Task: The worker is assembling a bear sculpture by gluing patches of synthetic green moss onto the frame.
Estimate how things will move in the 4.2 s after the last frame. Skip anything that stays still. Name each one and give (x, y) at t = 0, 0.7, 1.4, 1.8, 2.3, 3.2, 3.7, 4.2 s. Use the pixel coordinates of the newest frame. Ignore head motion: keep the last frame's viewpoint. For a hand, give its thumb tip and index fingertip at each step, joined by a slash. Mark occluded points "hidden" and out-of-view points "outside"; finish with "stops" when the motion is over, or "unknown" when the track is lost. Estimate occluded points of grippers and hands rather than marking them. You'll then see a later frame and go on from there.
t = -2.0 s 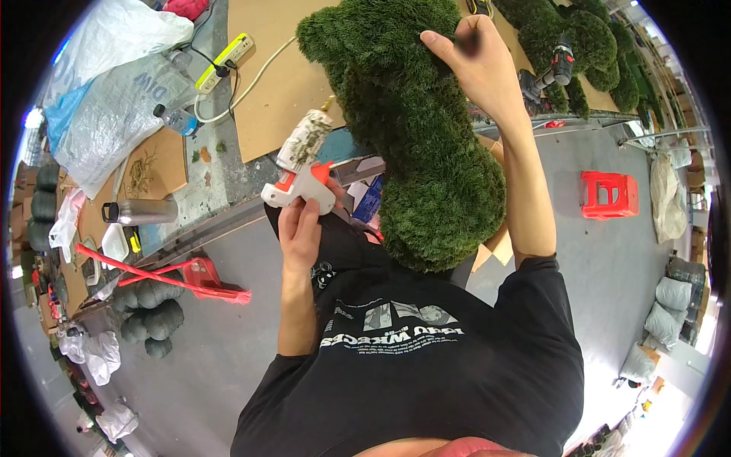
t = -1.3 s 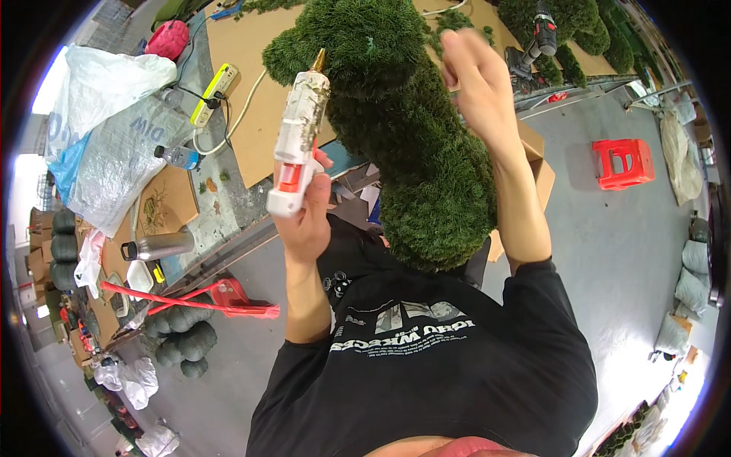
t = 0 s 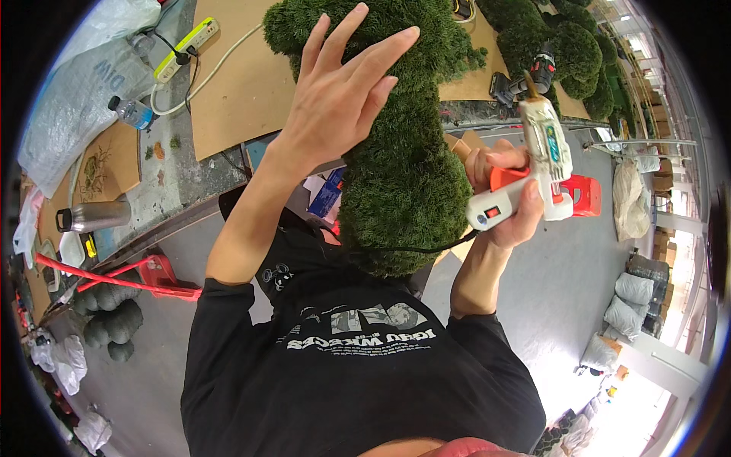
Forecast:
white and orange hot glue gun: (541, 167) (485, 99) (464, 92) (468, 93) (468, 96) (469, 97) (469, 97) (465, 92)
left hand: (389, 78)/(408, 34) (388, 89)/(407, 55) (389, 94)/(409, 67) unknown
right hand: (538, 193)/(488, 149) (470, 117)/(457, 100) (453, 118)/(444, 94) (456, 118)/(448, 97) (459, 119)/(451, 102) (457, 121)/(451, 98) (456, 119)/(451, 103) (453, 116)/(451, 120)

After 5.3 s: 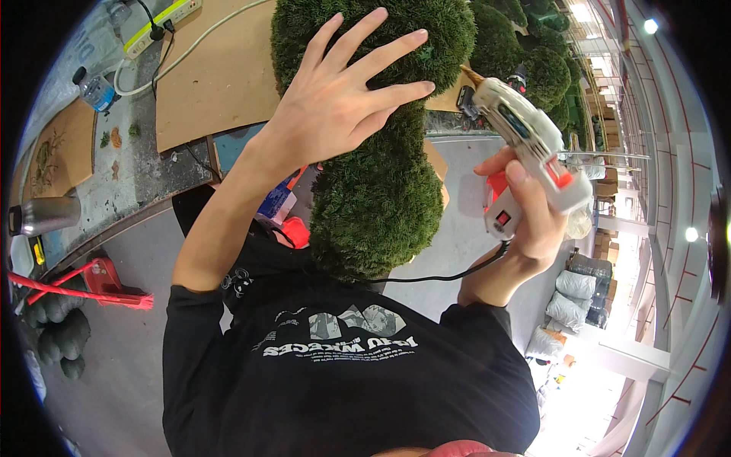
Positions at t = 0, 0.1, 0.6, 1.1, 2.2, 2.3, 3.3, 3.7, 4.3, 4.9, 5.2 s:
white and orange hot glue gun: (527, 151) (513, 165) (266, 192) (194, 123) (205, 116) stops
small green moss tuft: hidden hidden hidden (386, 226) (391, 228) (393, 229) (390, 214) (391, 207) (388, 199) (495, 73) (464, 46)
left hand: (388, 97)/(423, 76) (365, 114)/(394, 90) (282, 257)/(278, 219) (191, 154)/(192, 160) (371, 236)/(394, 228) (373, 237)/(395, 228) (374, 212)/(382, 204) (371, 208)/(389, 205) (372, 200)/(382, 186) (419, 77)/(445, 23) (409, 70)/(422, 11)
right hand: (504, 168)/(490, 143) (489, 196)/(481, 140) (258, 251)/(264, 186) (378, 232)/(379, 210) (371, 238)/(393, 222) (375, 240)/(392, 225) (404, 213)/(401, 198) (401, 208)/(383, 224) (389, 205)/(381, 203) (500, 82)/(473, 79) (482, 52)/(453, 55)

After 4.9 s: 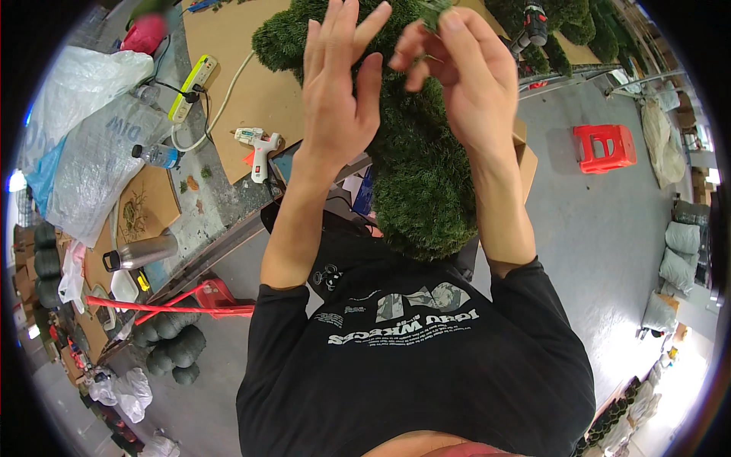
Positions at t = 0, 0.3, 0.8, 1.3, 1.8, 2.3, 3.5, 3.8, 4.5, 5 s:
small green moss tuft: (434, 13) (402, 4) (423, 15) (428, 20) (397, 26) (397, 19) (393, 24) (393, 27) (390, 23) (398, 18)
left hand: (378, 53)/outside (374, 50)/(342, 0) (373, 57)/(355, 13) (387, 64)/(390, 24) (394, 68)/(394, 36) (394, 65)/(397, 39) unknown
right hand: (443, 18)/(420, 29) outside/(400, 17) (433, 16)/(413, 22) (441, 20)/(418, 24) (405, 21)/(404, 35) (402, 17)/(411, 26) (399, 14)/(417, 24) (401, 18)/(421, 27) (397, 17)/(419, 27) (396, 19)/(413, 28)

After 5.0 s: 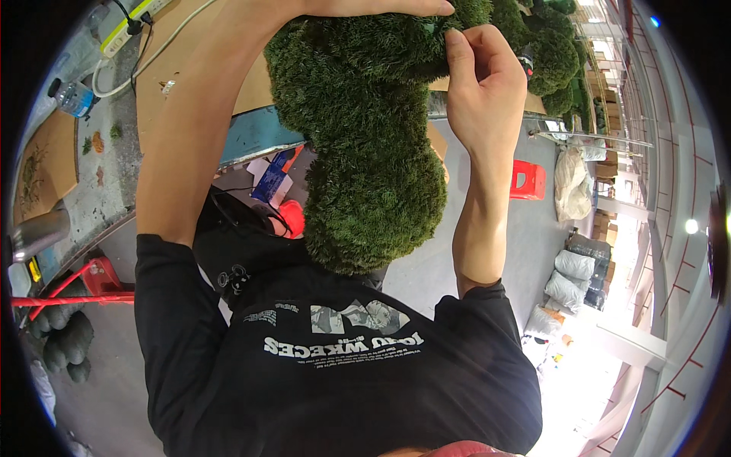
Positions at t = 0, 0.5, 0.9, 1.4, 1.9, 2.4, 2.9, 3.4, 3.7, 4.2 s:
green moss bear sculpture: (368, 128) (358, 105) (351, 95) (367, 99) (384, 126) (401, 139) (396, 142) stops
small green moss tuft: (448, 31) (462, 38) (463, 37) (459, 30) hidden hidden hidden hidden hidden hidden
left hand: (440, 7)/outside (445, 9)/outside (439, 5)/outside (441, 8)/outside (453, 23)/outside (424, 10)/outside unknown
right hand: (448, 32)/(453, 48) (464, 39)/(465, 58) (460, 40)/(465, 58) (455, 33)/(467, 59) (496, 27)/(504, 17) (453, 20)/(478, 4) (445, 23)/(482, 4) (452, 28)/(474, 7) (439, 18)/(474, 4) (461, 147)/(455, 130)

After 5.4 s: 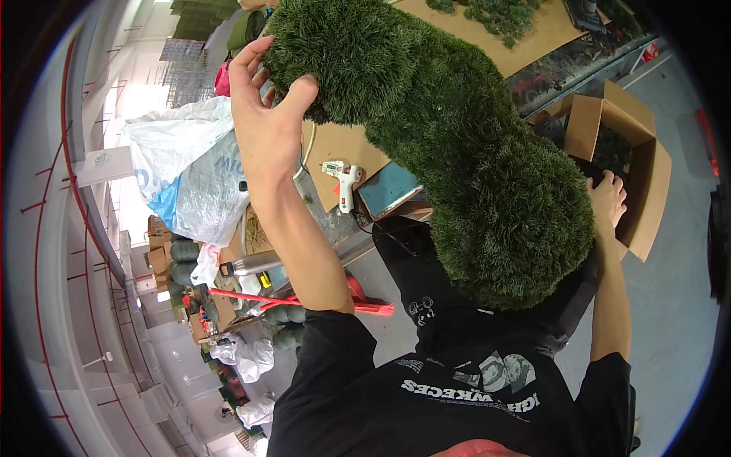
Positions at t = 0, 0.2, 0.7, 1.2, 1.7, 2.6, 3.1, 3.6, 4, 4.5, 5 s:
green moss bear sculpture: (448, 135) (452, 128) (460, 116) (452, 116) (456, 114) (451, 112) (450, 110) (445, 109) (436, 109) (438, 128) (440, 129)
left hand: (311, 76)/(271, 40) (309, 74)/(267, 36) (382, 51)/(325, 8) (359, 75)/(319, 20) (333, 51)/(306, 22) (330, 71)/(315, 62) (331, 66)/(315, 66) (329, 68)/(329, 48) (336, 66)/(331, 49) (341, 58)/(334, 46) (341, 58)/(334, 43)
right hand: (592, 179)/(609, 171) (592, 178)/(607, 169) (588, 173)/(599, 167) (587, 173)/(597, 167) (588, 174)/(596, 168) (589, 174)/(596, 169) (588, 173)/(595, 168) (589, 173)/(596, 167) (596, 162)/(602, 160) (353, 20)/outside (365, 37)/outside

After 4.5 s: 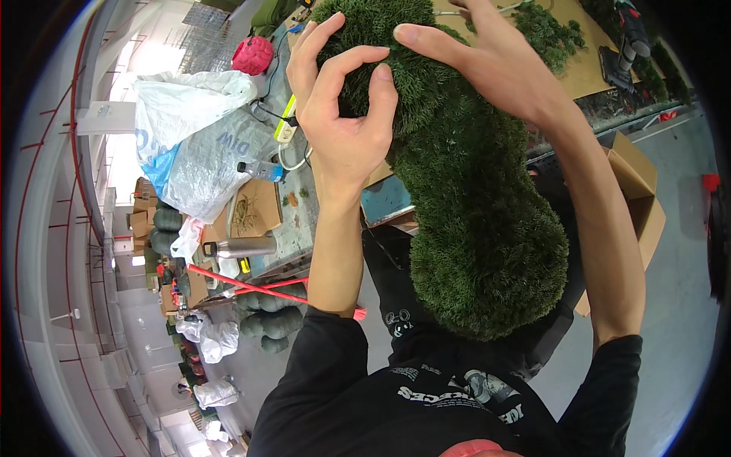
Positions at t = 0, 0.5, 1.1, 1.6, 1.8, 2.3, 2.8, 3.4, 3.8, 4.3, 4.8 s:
green moss bear sculpture: (463, 158) (464, 158) (463, 160) (432, 189) (417, 205) (399, 229) (402, 226) (402, 227) (406, 227) (405, 226) (413, 226)
left hand: (385, 66)/(382, 52) (385, 66)/(383, 49) (382, 69)/(381, 52) (355, 127)/(350, 105) (296, 177)/(277, 113) (321, 176)/(292, 105) (261, 165)/(281, 91) (331, 172)/(280, 106) (352, 151)/(292, 111) (339, 155)/(315, 131) (347, 161)/(349, 152)
right hand: (410, 32)/outside (413, 51)/(446, 6) (412, 48)/(438, 4) (395, 126)/(445, 31) (390, 160)/(448, 45) (367, 159)/(426, 55) (409, 108)/(428, 40) (391, 128)/(459, 39) (391, 136)/(457, 42) (406, 140)/(446, 51) (394, 149)/(458, 47)

